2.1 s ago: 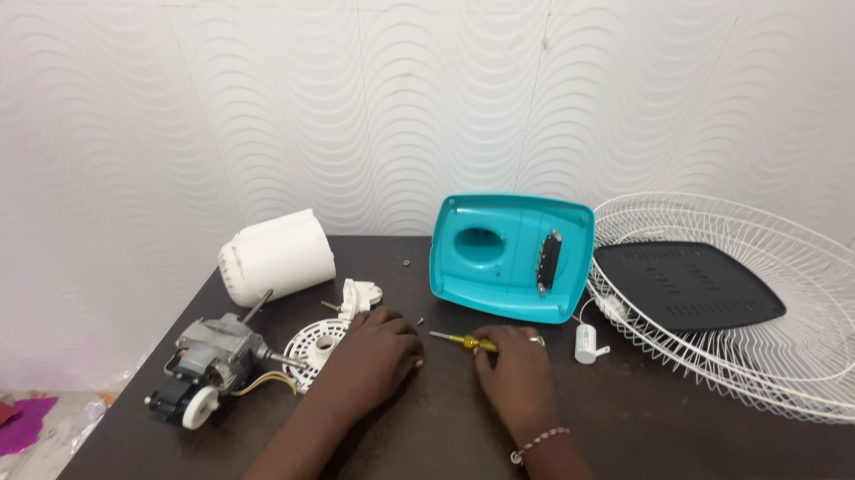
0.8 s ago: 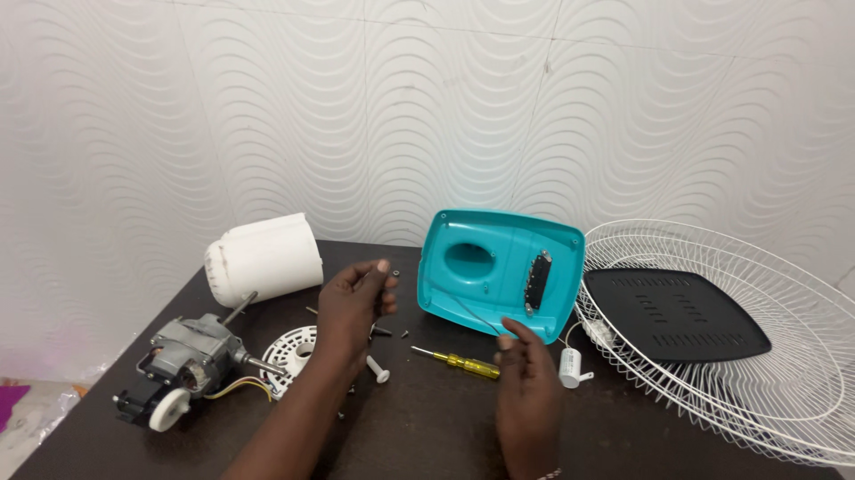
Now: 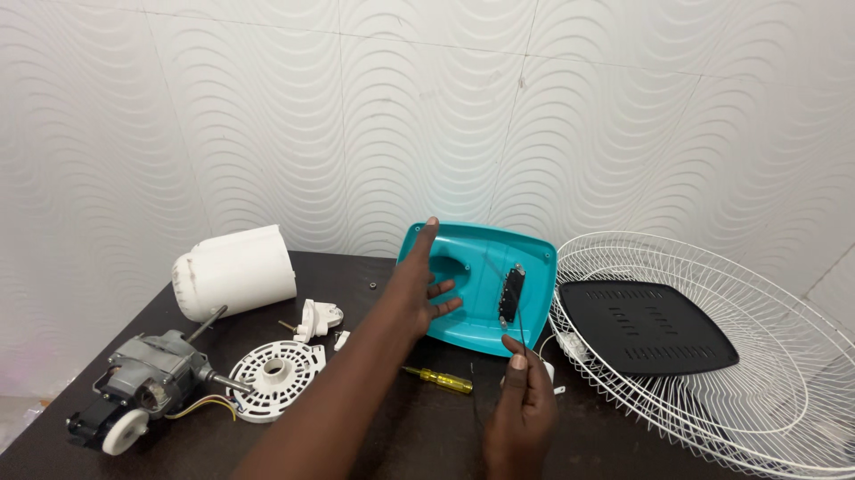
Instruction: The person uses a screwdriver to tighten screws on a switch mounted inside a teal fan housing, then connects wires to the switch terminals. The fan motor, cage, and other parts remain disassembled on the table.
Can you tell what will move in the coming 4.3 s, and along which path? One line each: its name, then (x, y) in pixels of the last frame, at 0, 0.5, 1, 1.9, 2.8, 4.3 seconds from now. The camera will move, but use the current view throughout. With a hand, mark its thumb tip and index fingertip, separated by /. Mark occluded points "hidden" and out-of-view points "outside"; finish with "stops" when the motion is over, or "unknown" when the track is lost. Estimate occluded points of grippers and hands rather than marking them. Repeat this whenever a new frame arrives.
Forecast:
teal fan base housing: (478, 288) (480, 291) (478, 295) (404, 265) (407, 267) (417, 270)
thin black wire: (518, 315) (507, 319) (494, 319) hidden (543, 260) hidden
left hand: (432, 224)/(423, 254) (431, 208)/(424, 248) (435, 212)/(445, 229) (328, 226)/(356, 229) (330, 219)/(364, 229) (345, 209)/(392, 219)
right hand: (519, 358)/(505, 345) (514, 360)/(500, 348) (505, 363)/(489, 358) (640, 305)/(642, 290) (562, 277)/(563, 256) (571, 288)/(579, 281)

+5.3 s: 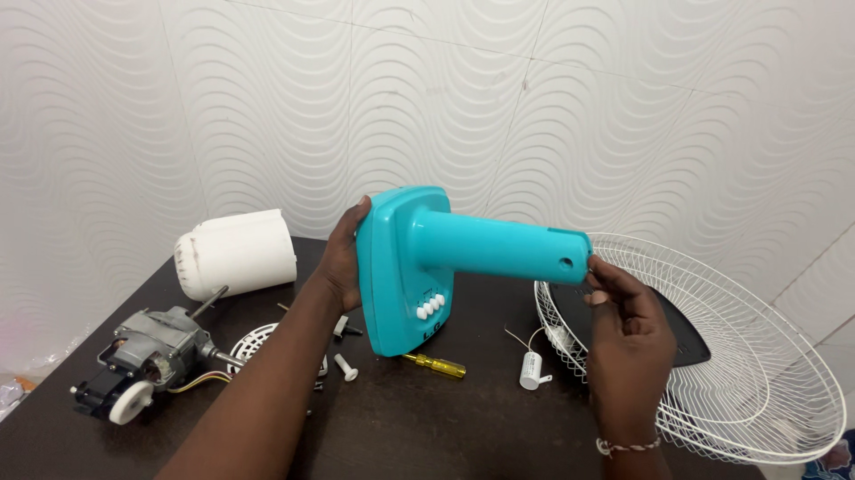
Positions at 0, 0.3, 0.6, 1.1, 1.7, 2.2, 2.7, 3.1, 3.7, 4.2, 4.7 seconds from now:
teal fan base housing: (430, 260) (435, 260) (439, 259) (444, 258) (445, 258) (455, 264) (465, 270) (445, 267) (413, 254) (421, 231) (421, 242)
left hand: (364, 197)/(409, 210) (376, 199)/(408, 212) (379, 196)/(415, 207) (392, 202)/(413, 213) (398, 198)/(403, 240) (435, 233)/(435, 226) (453, 269)/(448, 246) (457, 322)/(449, 288) (455, 322)/(448, 278) (461, 240)/(448, 219) (503, 267)/(488, 242)
right hand: (592, 293)/(602, 264) (607, 282)/(631, 273) (604, 295)/(621, 278) (609, 299)/(624, 279) (599, 329)/(602, 301) (565, 379)/(566, 363) (567, 397)/(574, 392) (584, 367)/(592, 359) (486, 362)/(502, 348) (409, 348)/(444, 275) (447, 314)/(460, 282)

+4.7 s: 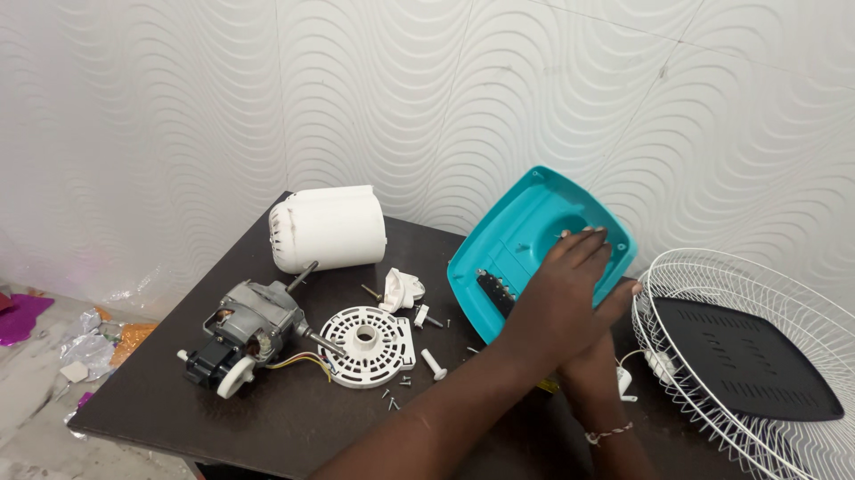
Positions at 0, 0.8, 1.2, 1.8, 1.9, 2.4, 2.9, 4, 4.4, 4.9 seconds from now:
teal fan base housing: (541, 253) (561, 269) (545, 274) (549, 262) stops
left hand: (630, 292)/(608, 260) (518, 278)/(532, 266) (531, 292)/(545, 276) (527, 297)/(544, 292) (525, 296)/(542, 292) (522, 290)/(534, 288) (521, 290)/(538, 287) (527, 304)/(527, 289) (527, 293)/(528, 283) (526, 290)/(526, 282)
right hand: (540, 327)/(553, 293) (573, 326)/(589, 296) (572, 321)/(592, 295) (635, 314)/(627, 307) (634, 309)/(650, 301) (545, 308)/(540, 293) (551, 307)/(545, 286) (545, 293)/(545, 291) (540, 292)/(542, 274) (542, 292)/(540, 284)

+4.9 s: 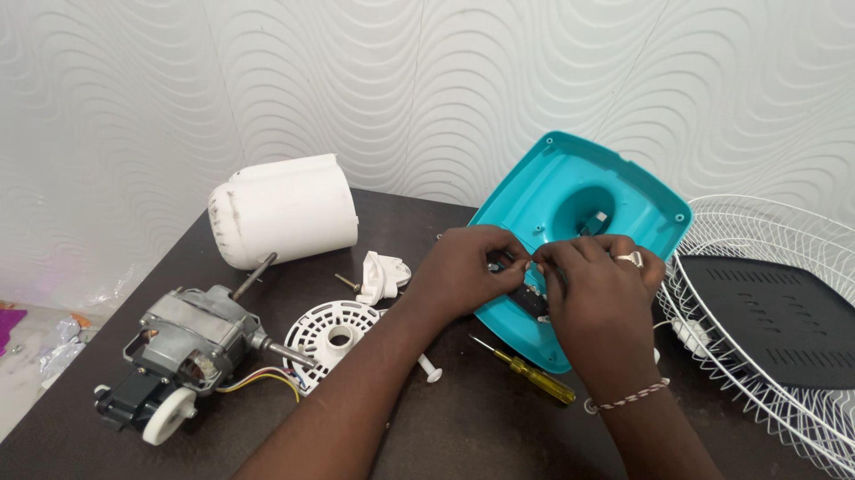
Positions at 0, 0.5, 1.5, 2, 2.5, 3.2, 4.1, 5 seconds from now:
left hand: (525, 268)/(524, 257) (515, 280)/(516, 267) (516, 284)/(522, 270) (517, 283)/(521, 265) (519, 291)/(524, 276) (529, 273)/(525, 266) (523, 290)/(523, 280) (527, 286)/(535, 270)
right hand: (545, 268)/(543, 259) (552, 272)/(543, 269) (549, 276)/(540, 275) (546, 276)/(538, 278) (546, 277)/(541, 270) stops

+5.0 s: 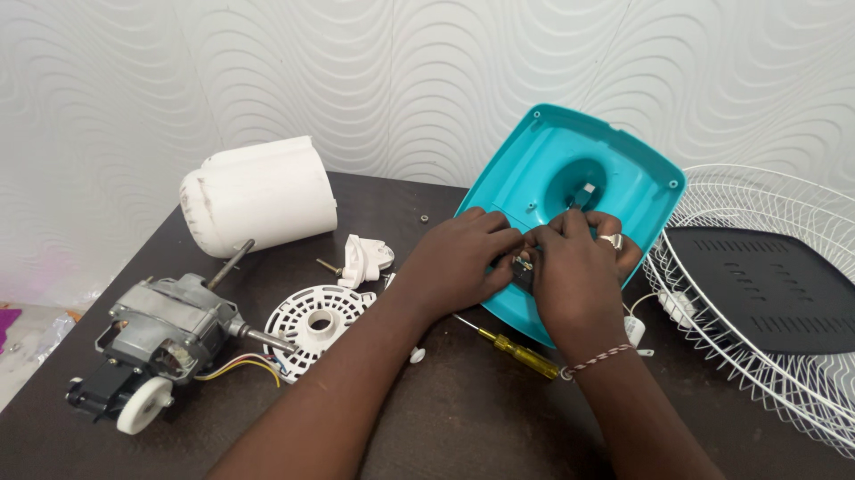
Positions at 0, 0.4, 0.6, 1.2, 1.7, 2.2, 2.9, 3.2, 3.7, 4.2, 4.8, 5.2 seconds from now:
thin black wire: hidden hidden hidden hidden hidden hidden (527, 244) (552, 233) stops
white cylindrical capacitor with leads: (633, 331) (633, 331) (633, 331) (633, 331) (633, 331) (633, 331) (633, 331) (633, 331) (633, 331) (633, 331) (616, 347) (658, 340)
left hand: (510, 262)/(518, 246) (509, 262)/(516, 243) (507, 262)/(516, 248) (510, 259)/(511, 246) (507, 259)/(510, 250) (504, 255)/(507, 246) (505, 259)/(509, 242) (511, 251)/(519, 240) (451, 290)/(457, 276) (398, 366)/(408, 349) (484, 367)/(493, 356) (508, 355)/(515, 346)
right hand: (535, 254)/(529, 245) (536, 250)/(530, 246) (538, 249)/(531, 247) (535, 247)/(532, 241) (537, 251)/(529, 243) (534, 246)/(526, 242) (541, 236)/(531, 220) (607, 281)/(602, 268) (659, 306)/(658, 297) (668, 324)/(666, 313) (619, 361)/(614, 333) (667, 346)/(672, 329)

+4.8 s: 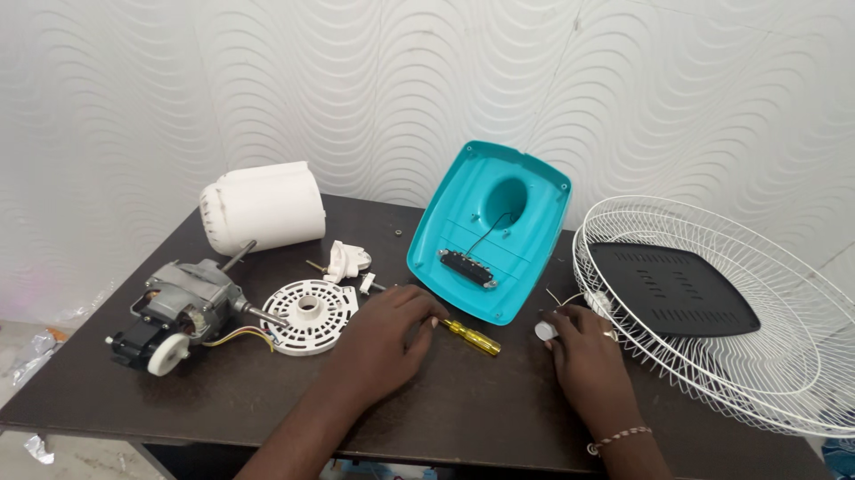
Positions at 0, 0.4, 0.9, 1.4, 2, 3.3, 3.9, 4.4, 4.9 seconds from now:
white cylindrical capacitor with leads: (548, 329) (567, 310) (543, 233) (523, 223) (507, 244) hidden hidden hidden hidden
left hand: (431, 325)/(438, 317) (449, 315)/(455, 309) (473, 261)/(480, 247) (451, 218)/(456, 218) (457, 237)/(458, 232) (462, 245)/(463, 237) (462, 248)/(466, 236) (460, 249)/(467, 236) (466, 253)/(473, 236)
right hand: (550, 341)/(547, 317) (572, 312)/(578, 301) (566, 229)/(546, 219) (520, 219)/(536, 200) (504, 240)/(518, 234) (489, 247)/(491, 238) (491, 254)/(490, 250) stops

